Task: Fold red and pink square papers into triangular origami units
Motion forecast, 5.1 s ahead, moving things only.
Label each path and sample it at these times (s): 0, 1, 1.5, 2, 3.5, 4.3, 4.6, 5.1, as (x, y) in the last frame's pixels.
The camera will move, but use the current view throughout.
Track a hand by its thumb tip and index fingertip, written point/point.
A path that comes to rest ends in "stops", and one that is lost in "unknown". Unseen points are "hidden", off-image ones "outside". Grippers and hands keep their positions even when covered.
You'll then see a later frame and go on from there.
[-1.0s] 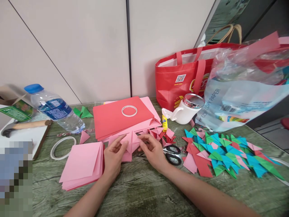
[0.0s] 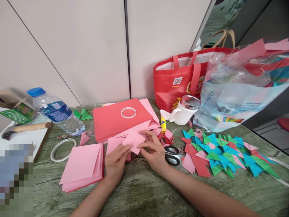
left hand: (130, 150)/(133, 146) (131, 148)/(132, 147) (131, 147)/(131, 146) (133, 149)/(130, 147) (134, 148)/(132, 144) (134, 147)/(133, 144) (133, 146)/(132, 142) (132, 145)/(128, 138)
right hand: (141, 147)/(137, 147) (135, 150)/(136, 148) (136, 146)/(138, 148) (136, 146)/(138, 148) (135, 148)/(136, 144) (135, 148)/(133, 140) (134, 149)/(133, 142) (137, 145)/(137, 140)

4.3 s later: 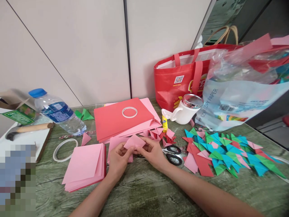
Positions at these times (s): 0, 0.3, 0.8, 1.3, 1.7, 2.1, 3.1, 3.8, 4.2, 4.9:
left hand: (135, 147)/(134, 143) (134, 146)/(133, 142) (133, 145)/(129, 137) (130, 143)/(124, 137) (133, 146)/(126, 137) (135, 146)/(130, 137) (135, 150)/(135, 146) (134, 148)/(135, 144) (134, 148)/(132, 140) (134, 147)/(133, 142)
right hand: (136, 147)/(135, 140) (136, 149)/(135, 142) (138, 144)/(139, 139) (139, 144)/(138, 141) (137, 147)/(138, 141) (138, 146)/(139, 137) (139, 148)/(137, 145) (137, 147)/(136, 146) (138, 146)/(139, 142) (139, 143)/(138, 142)

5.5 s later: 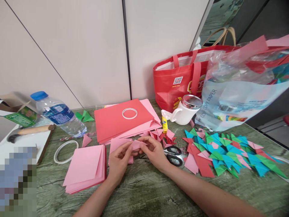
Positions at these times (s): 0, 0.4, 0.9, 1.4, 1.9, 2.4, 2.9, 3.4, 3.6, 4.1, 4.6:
left hand: (134, 148)/(134, 142) (133, 149)/(135, 145) (135, 149)/(137, 148) (136, 150)/(133, 144) (136, 149)/(134, 148) (134, 149)/(130, 144) (135, 149)/(135, 147) (137, 149)/(138, 151) stops
right hand: (140, 144)/(138, 141) (140, 146)/(140, 144) (144, 143)/(142, 142) (141, 147)/(136, 140) (140, 147)/(137, 146) (136, 150)/(135, 144) (137, 149)/(136, 147) (137, 147)/(138, 144) stops

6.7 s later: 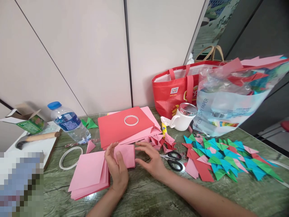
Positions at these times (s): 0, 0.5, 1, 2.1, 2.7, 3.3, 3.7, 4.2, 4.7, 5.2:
pink square paper sheet: (126, 156) (126, 154) (123, 156) (125, 155) (137, 147) (137, 150) (134, 147) (137, 149) (139, 151) (139, 152)
left hand: (118, 151)/(114, 145) (123, 155)/(119, 146) (134, 172)/(133, 164) (139, 178)/(145, 176) (142, 167)/(150, 164) (135, 156)/(124, 141) (132, 153)/(133, 154) (135, 152)/(125, 140) (137, 153)/(133, 147) (137, 153)/(133, 148)
right hand: (135, 161)/(134, 151) (133, 166)/(128, 165) (135, 164)/(132, 166) (136, 165)/(130, 163) (149, 144)/(150, 145) (144, 154)/(142, 153) (141, 153)/(142, 152) (142, 149)/(144, 144) (142, 150)/(142, 144) (142, 150)/(141, 146)

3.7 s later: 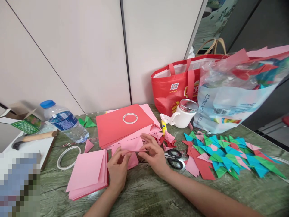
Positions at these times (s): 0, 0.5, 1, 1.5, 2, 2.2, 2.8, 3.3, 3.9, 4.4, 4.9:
pink square paper sheet: (132, 146) (136, 148) (137, 151) stops
left hand: (131, 152)/(132, 154) (134, 152)/(123, 139) (136, 152)/(131, 146) (136, 152)/(132, 147) (136, 152)/(131, 147) (136, 152)/(131, 147) (136, 152)/(131, 146) (136, 152)/(132, 145) (137, 153)/(131, 144) (135, 152)/(133, 148) (136, 152)/(134, 148)
right hand: (140, 152)/(140, 152) (141, 148)/(143, 143) (141, 149)/(140, 143) (140, 149)/(140, 145) (141, 149)/(141, 144) (140, 149)/(141, 145) (140, 149)/(142, 145) (141, 148)/(142, 148) (141, 148)/(138, 146) (141, 148)/(139, 147) (141, 148)/(141, 143)

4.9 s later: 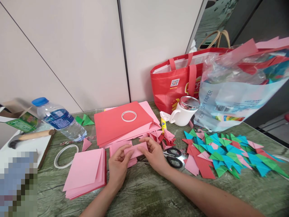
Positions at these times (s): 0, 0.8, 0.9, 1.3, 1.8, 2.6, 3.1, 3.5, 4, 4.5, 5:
pink square paper sheet: (136, 150) (136, 150) (136, 150) (136, 151) (136, 149) (134, 147) (132, 145) (134, 149) (134, 145) (135, 145) (131, 147)
left hand: (134, 151)/(132, 146) (134, 151)/(131, 146) (134, 151)/(131, 145) (132, 152)/(130, 144) (132, 152)/(132, 147) (133, 151)/(129, 140) (131, 150)/(130, 146) (133, 153)/(132, 148) (130, 151)/(119, 138) (127, 149)/(119, 143) (129, 149)/(120, 143)
right hand: (139, 147)/(139, 142) (138, 147)/(140, 145) (139, 147)/(140, 143) (139, 147)/(139, 148) (136, 152)/(136, 144) (139, 151)/(135, 140) (143, 150)/(134, 144) (136, 151)/(135, 148) (138, 147)/(136, 143) (137, 150)/(138, 140) (136, 153)/(135, 148)

